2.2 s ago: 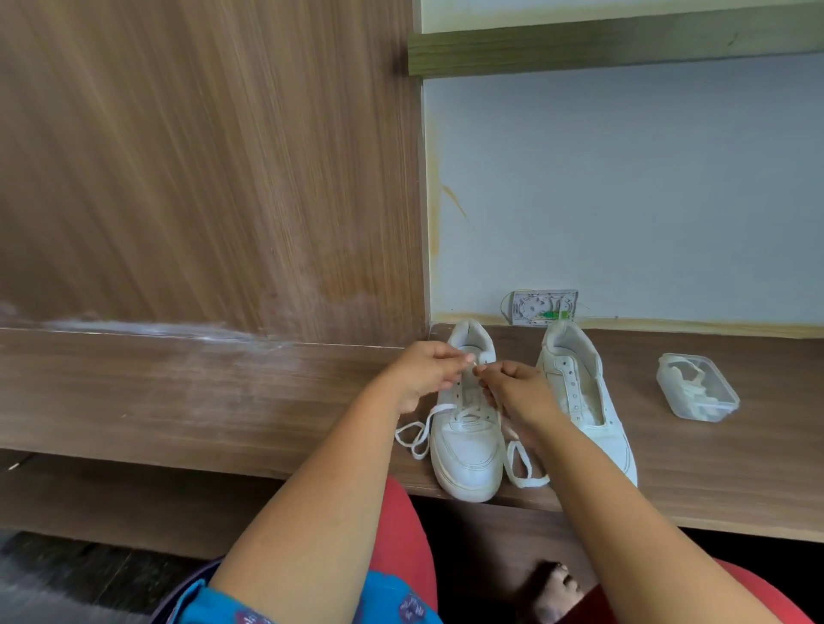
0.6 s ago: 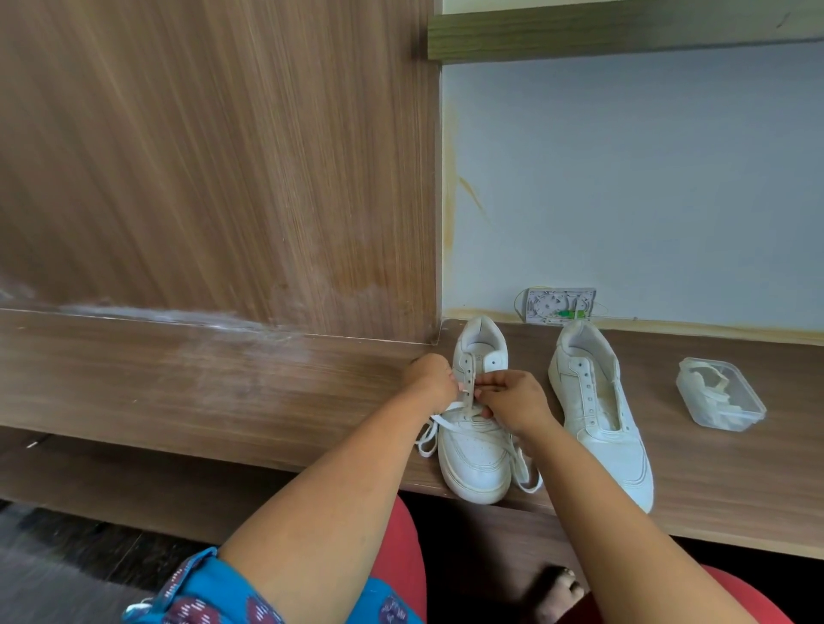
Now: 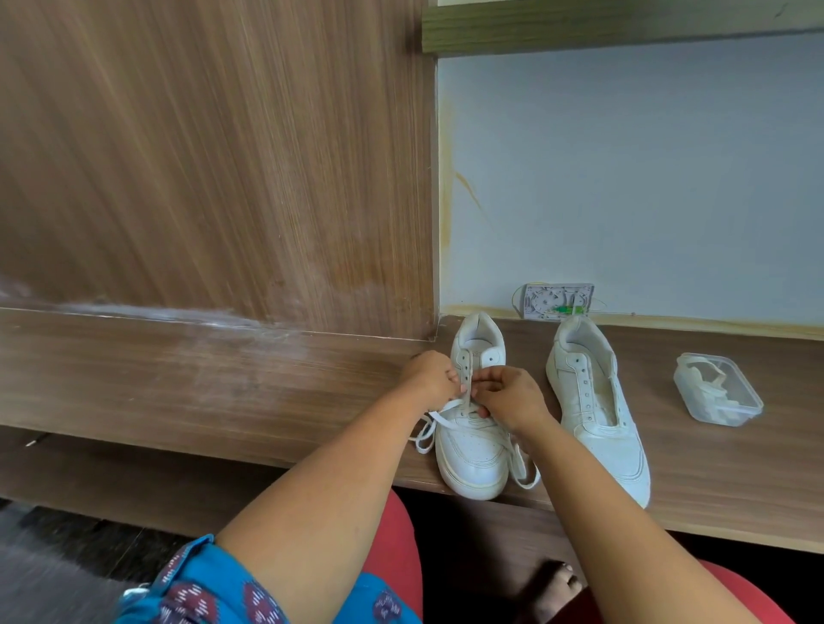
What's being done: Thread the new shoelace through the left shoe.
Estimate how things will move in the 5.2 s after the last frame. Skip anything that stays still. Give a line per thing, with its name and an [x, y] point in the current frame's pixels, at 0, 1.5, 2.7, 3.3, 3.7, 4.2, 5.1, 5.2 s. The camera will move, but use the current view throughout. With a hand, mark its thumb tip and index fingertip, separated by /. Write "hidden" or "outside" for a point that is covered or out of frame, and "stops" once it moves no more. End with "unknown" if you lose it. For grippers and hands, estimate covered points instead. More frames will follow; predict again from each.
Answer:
white shoelace: [466, 410] [487, 395] [448, 403] [484, 385] [468, 400] [468, 402] [448, 391] [453, 385]
left hand: [462, 386]/[456, 387] [468, 365]/[458, 362] [468, 362]/[456, 361] [478, 391]/[466, 395] [454, 406]/[456, 398] [460, 406]/[451, 403] [481, 347]/[481, 366] [485, 327]/[485, 345]
right hand: [476, 393]/[468, 384] [566, 323]/[563, 327] [458, 388]/[473, 394] [550, 317]/[548, 340] [479, 384]/[474, 383] [484, 379]/[480, 377] [467, 386]/[465, 369] [472, 360]/[476, 371]

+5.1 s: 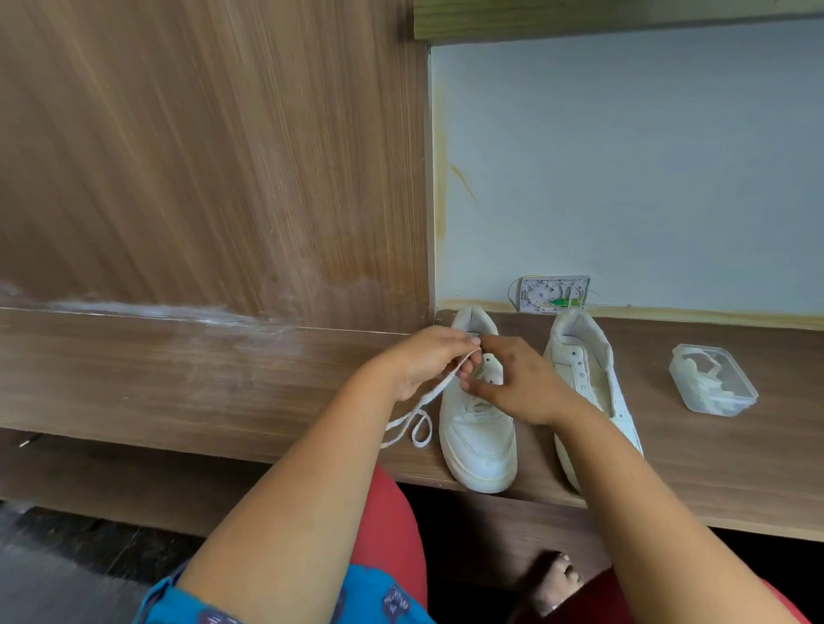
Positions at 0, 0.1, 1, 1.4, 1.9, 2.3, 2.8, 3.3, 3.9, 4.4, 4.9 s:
white shoelace: [444, 386] [450, 380] [501, 410] [509, 407] [514, 399] [525, 397] [477, 385] [489, 399] [471, 388] [481, 400] [464, 364]
left hand: [478, 341]/[478, 360] [481, 321]/[482, 340] [502, 324]/[503, 352] [503, 341]/[495, 357] [492, 353]/[495, 346] [514, 332]/[503, 336] [410, 353]/[390, 345] [475, 358]/[486, 340] [447, 327]/[447, 313] [485, 383]/[488, 378] [375, 297]/[380, 294]
right hand: [464, 380]/[462, 363] [468, 355]/[472, 365] [492, 366]/[492, 341] [512, 376]/[519, 320] [538, 354]/[534, 364] [538, 358]/[540, 376] [514, 377]/[514, 378] [506, 384]/[504, 387] [499, 381]/[501, 389] [508, 377]/[493, 358] [521, 377]/[493, 372]

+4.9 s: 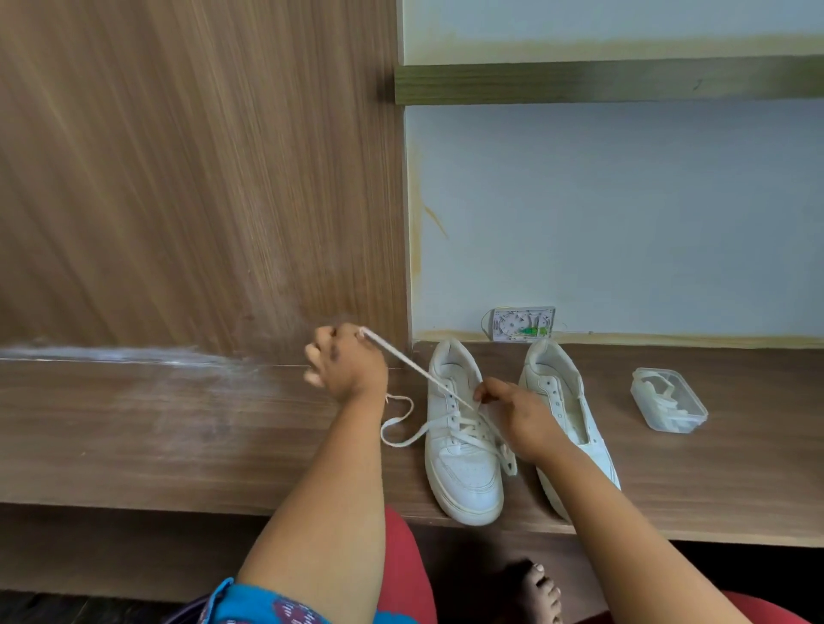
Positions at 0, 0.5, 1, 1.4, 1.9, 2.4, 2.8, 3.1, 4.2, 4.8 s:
white shoelace: [448, 399] [464, 422] [465, 426] [454, 408] [457, 422] [459, 426] [452, 410] [458, 419] [462, 425] [462, 429]
left hand: [359, 338]/[364, 334] [454, 367]/[457, 370] [472, 399]/[472, 399] [418, 358]/[421, 362] [462, 396]/[464, 389] [459, 385]/[457, 395] [452, 365]/[436, 386] [446, 339]/[449, 355] [445, 350]/[446, 371] [473, 375]/[459, 389]
right hand: [502, 409]/[477, 405] [506, 410]/[478, 404] [505, 408]/[480, 404] [510, 407]/[480, 404] [496, 392]/[478, 367] [433, 463]/[487, 406] [437, 455]/[483, 406] [470, 364]/[465, 384] [499, 367]/[505, 371] [466, 387]/[450, 377]

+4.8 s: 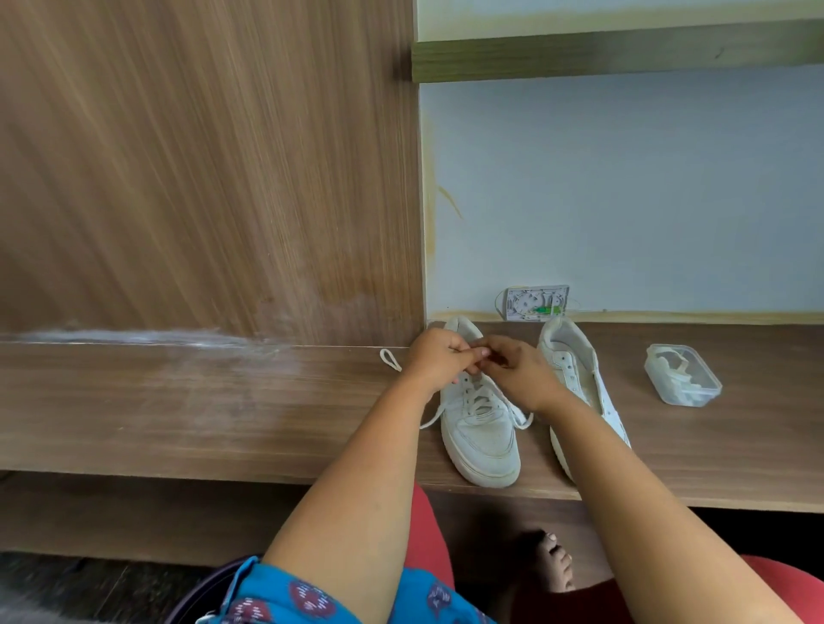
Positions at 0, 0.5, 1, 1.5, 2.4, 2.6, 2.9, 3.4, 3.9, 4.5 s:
white shoelace: [479, 401] [481, 401] [471, 395] [465, 395] [455, 392] [444, 385] [458, 398] [447, 397] [441, 392] [462, 396]
left hand: [489, 351]/[476, 364] [481, 366]/[451, 370] [465, 375]/[458, 383] [460, 382]/[454, 384] [440, 354]/[439, 362] [402, 343]/[406, 353] [463, 376]/[458, 388] [429, 371]/[425, 377] [421, 344]/[421, 349] [467, 386]/[458, 392]
right hand: [482, 362]/[467, 353] [486, 363]/[486, 365] [480, 372]/[476, 374] [468, 377]/[467, 383] [472, 377]/[479, 390] [472, 375]/[480, 389] [469, 376]/[480, 390] [473, 372]/[479, 389] [476, 374]/[482, 388] [480, 357]/[474, 355]

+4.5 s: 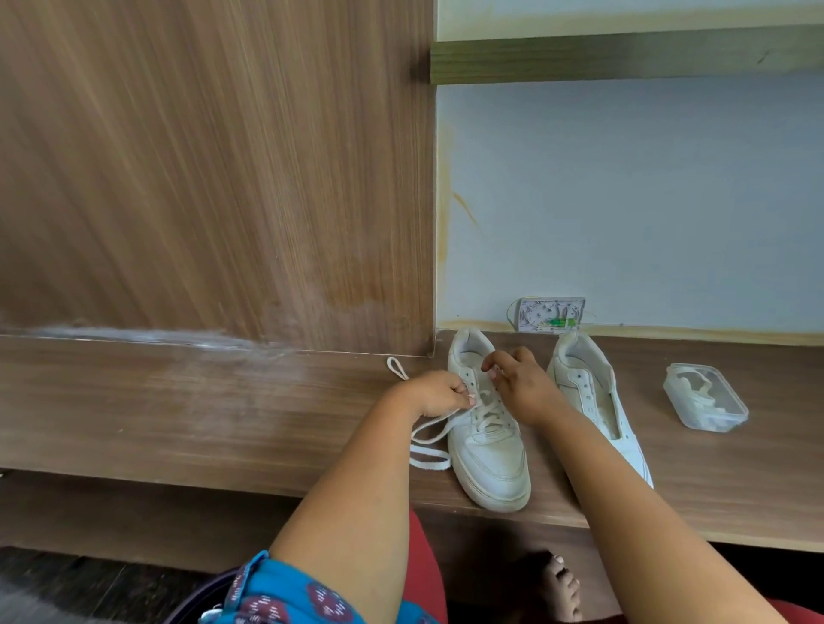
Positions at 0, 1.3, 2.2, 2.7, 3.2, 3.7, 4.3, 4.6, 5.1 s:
white shoelace: [471, 412] [471, 412] [470, 408] [437, 424] [486, 413] [485, 402] [495, 387] [493, 376] [491, 398]
left hand: [477, 401]/[468, 407] [471, 394]/[466, 406] [458, 393]/[457, 392] [451, 391]/[458, 385] [493, 353]/[493, 370] [450, 337]/[442, 337] [514, 328]/[508, 325] [502, 284]/[511, 318] [458, 319]/[439, 321]
right hand: [492, 371]/[485, 368] [480, 390]/[475, 386] [491, 389]/[477, 389] [467, 402]/[464, 393] [483, 367]/[478, 369] [473, 338]/[473, 336] [504, 279]/[487, 268] [521, 258]/[511, 252] [516, 323]/[513, 318]

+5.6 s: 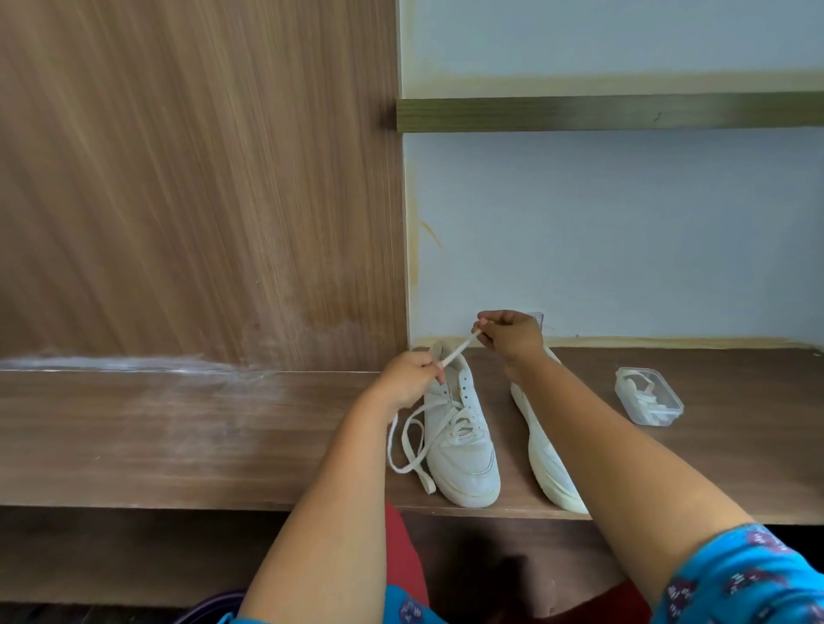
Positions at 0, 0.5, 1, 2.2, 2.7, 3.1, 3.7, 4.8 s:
white shoelace: [444, 401] [446, 414] [448, 419] [466, 418] [468, 418] [483, 387] [486, 394] [457, 417]
left hand: [439, 361]/[446, 378] [448, 354]/[458, 361] [440, 378]/[442, 391] [453, 393]/[456, 396] [462, 389]/[463, 390] [458, 394]/[455, 399] [460, 396]/[456, 403] [444, 399]/[443, 414]
right hand: [481, 324]/[479, 321] [446, 347]/[453, 348] [464, 389]/[474, 391] [470, 394]/[486, 380] [472, 391]/[483, 384] [539, 361]/[540, 347] [530, 348]/[539, 363] [481, 388]/[484, 370]

